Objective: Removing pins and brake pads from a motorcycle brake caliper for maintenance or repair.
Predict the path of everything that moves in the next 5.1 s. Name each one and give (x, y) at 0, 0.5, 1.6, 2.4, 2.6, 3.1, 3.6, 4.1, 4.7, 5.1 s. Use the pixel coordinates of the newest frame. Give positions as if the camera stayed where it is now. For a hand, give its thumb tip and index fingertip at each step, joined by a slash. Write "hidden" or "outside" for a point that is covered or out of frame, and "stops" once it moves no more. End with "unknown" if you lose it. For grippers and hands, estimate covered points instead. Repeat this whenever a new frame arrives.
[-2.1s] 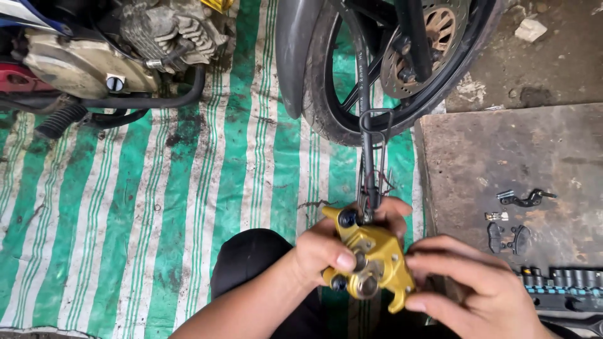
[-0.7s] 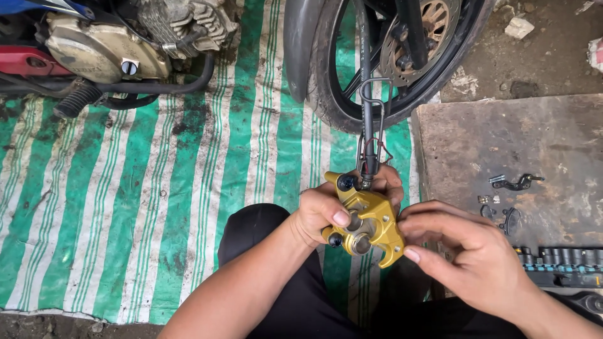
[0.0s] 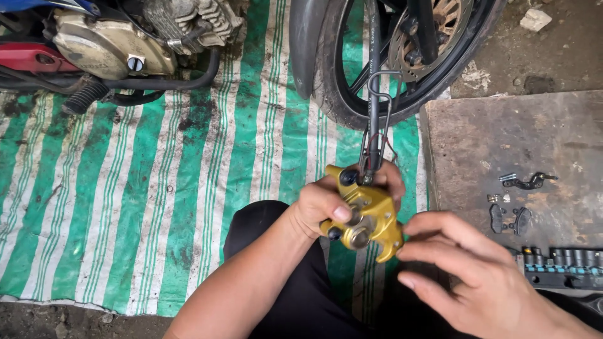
gold brake caliper: (366, 217) (376, 198) (375, 199) (370, 199) (371, 199) (379, 204) (372, 208) (365, 199) (370, 213) (373, 217)
left hand: (338, 217)/(380, 183) (365, 203)/(390, 165) (368, 204)/(393, 169) (366, 201)/(383, 166) (365, 200)/(384, 167) (376, 204)/(397, 174) (360, 169)/(382, 185) (339, 147)/(382, 167) (369, 172)/(393, 181) (377, 179)/(401, 193)
right hand: (410, 282)/(402, 258) (404, 293)/(384, 228) (408, 300)/(370, 224) (468, 244)/(426, 224) (464, 243)/(427, 222) (399, 221)/(388, 174) (381, 211)/(372, 168) (388, 212)/(376, 178) (380, 215)/(363, 199) (379, 219)/(360, 185)

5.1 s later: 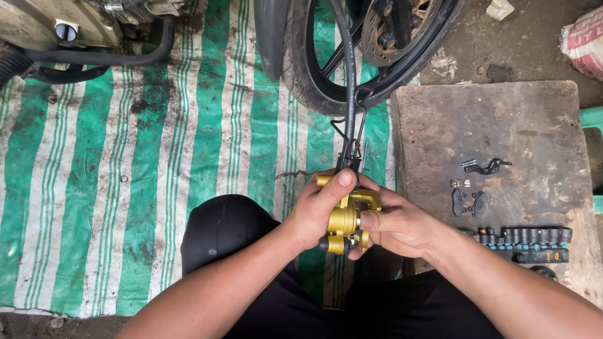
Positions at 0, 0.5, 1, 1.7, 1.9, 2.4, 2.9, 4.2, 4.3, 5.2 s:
gold brake caliper: (349, 215) (351, 212) (350, 212) (352, 212) (352, 212) (327, 204) (331, 202) (348, 204) stops
left hand: (353, 176)/(378, 189) (359, 172)/(378, 189) (357, 173)/(377, 190) (359, 174)/(378, 193) (358, 175)/(379, 191) (275, 134)/(363, 178) (295, 134)/(363, 172) (334, 158)/(379, 174) (333, 158)/(379, 175) (345, 160)/(380, 175)
right hand: (355, 216)/(335, 179) (358, 214)/(338, 177) (358, 215)/(336, 178) (358, 212)/(335, 181) (361, 216)/(340, 182) (400, 238)/(383, 181) (370, 253)/(350, 196) (358, 226)/(339, 215) (358, 227)/(340, 218) (359, 228)/(343, 225)

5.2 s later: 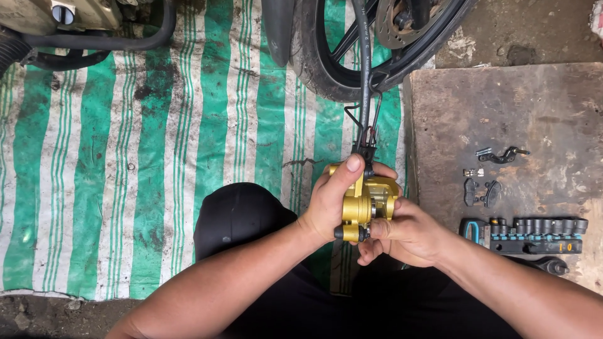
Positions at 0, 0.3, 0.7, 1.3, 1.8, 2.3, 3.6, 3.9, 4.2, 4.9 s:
gold brake caliper: (366, 203) (365, 202) (361, 190) (345, 186) (346, 198) (344, 196) (345, 181) (348, 187) (353, 190) (357, 192)
silver hex key: (380, 148) (380, 148) (380, 148) (380, 148) (380, 148) (380, 148) (420, 77) (411, 230) (383, 230) (376, 221)
left hand: (362, 159)/(398, 174) (363, 157)/(399, 171) (351, 138)/(395, 157) (311, 131)/(358, 149) (300, 137)/(373, 162) (300, 137)/(367, 158) (297, 131)/(351, 142) (299, 135)/(354, 146) (298, 137)/(363, 148) (301, 141)/(369, 147)
right hand: (373, 226)/(356, 222) (372, 224)/(355, 219) (373, 213)/(352, 205) (445, 193)/(444, 163) (437, 193)/(437, 163) (407, 189)/(410, 172) (426, 84)/(421, 83) (428, 247)/(417, 248) (398, 249)/(383, 247) (385, 240)/(374, 239)

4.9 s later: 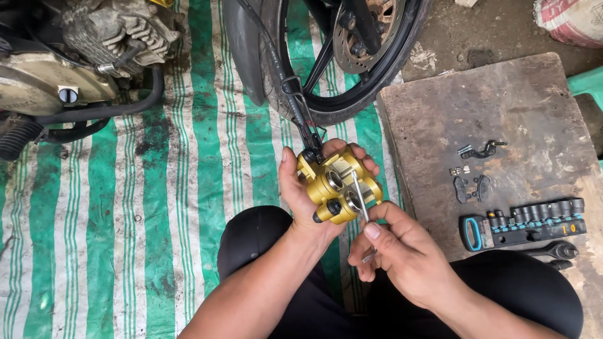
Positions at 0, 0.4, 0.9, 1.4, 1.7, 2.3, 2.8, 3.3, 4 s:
left hand: (282, 152)/(339, 145) (282, 150)/(338, 144) (282, 148)/(337, 142) (285, 149)/(341, 144) (290, 149)/(344, 144) (296, 150)/(343, 143) (301, 151)/(344, 144) stops
right hand: (372, 225)/(364, 227) (365, 222)/(349, 222) (360, 226)/(346, 230) (333, 257)/(353, 225) (349, 243)/(361, 217) (354, 240)/(361, 223) stops

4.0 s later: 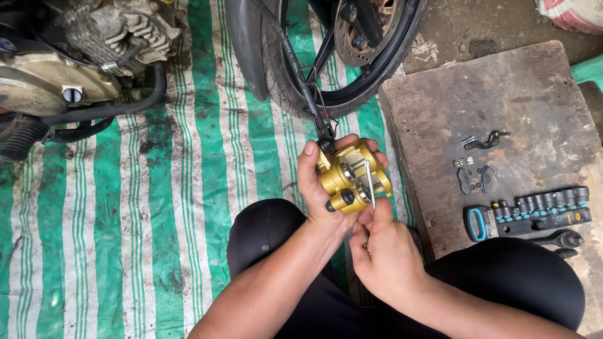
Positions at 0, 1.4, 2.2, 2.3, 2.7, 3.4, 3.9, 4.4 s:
gold brake caliper: (352, 178) (329, 191) (346, 190) (348, 188) (353, 193) (356, 193) (356, 195) (359, 197)
silver hex key: (372, 199) (417, 198) (401, 208) (396, 217) (386, 213) (378, 215) stops
left hand: (309, 146)/(351, 138) (295, 143)/(345, 153) (324, 153)/(351, 156) (325, 153)/(353, 156) (332, 159)/(358, 161) (338, 161)/(359, 161) (341, 169)/(360, 162) (347, 171)/(362, 164)
right hand: (360, 234)/(368, 216) (427, 214)/(422, 203) (427, 253)/(416, 232) (421, 256)/(409, 235) (400, 247)/(397, 231) (376, 244)/(389, 232) (371, 251)/(393, 239) (367, 259)/(397, 208)

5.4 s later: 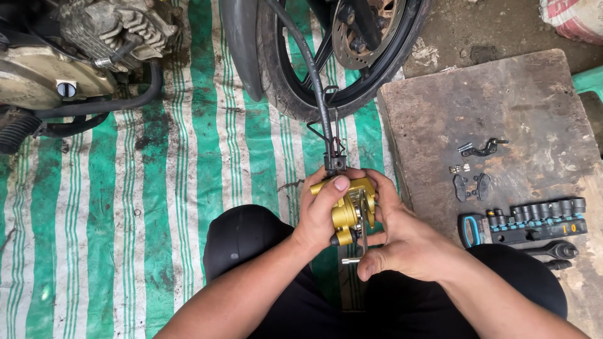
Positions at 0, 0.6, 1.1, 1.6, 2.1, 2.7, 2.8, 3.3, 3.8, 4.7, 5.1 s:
gold brake caliper: (351, 207) (344, 201) (341, 199) (340, 195) (343, 197) (348, 201) stops
silver hex key: (364, 232) (359, 225) (373, 232) (418, 207) (386, 221) (378, 204) (375, 203) (376, 206) (383, 207) (374, 227) (377, 226)
left hand: (342, 183)/(358, 175) (331, 175)/(352, 167) (322, 167)/(349, 166) (324, 160)/(348, 164) (331, 165)/(352, 167) (337, 172)/(356, 170) (334, 171)/(357, 170) (328, 170)/(355, 171) stops
right hand: (354, 277)/(358, 169) (347, 267)/(384, 185) (364, 281)/(377, 256) (430, 230)/(404, 215) (408, 234)/(390, 225) (388, 215)/(383, 208) (391, 219)/(381, 209) (387, 224)/(390, 204) (391, 219)/(386, 202) (371, 264)/(358, 211) (377, 268)/(368, 216)

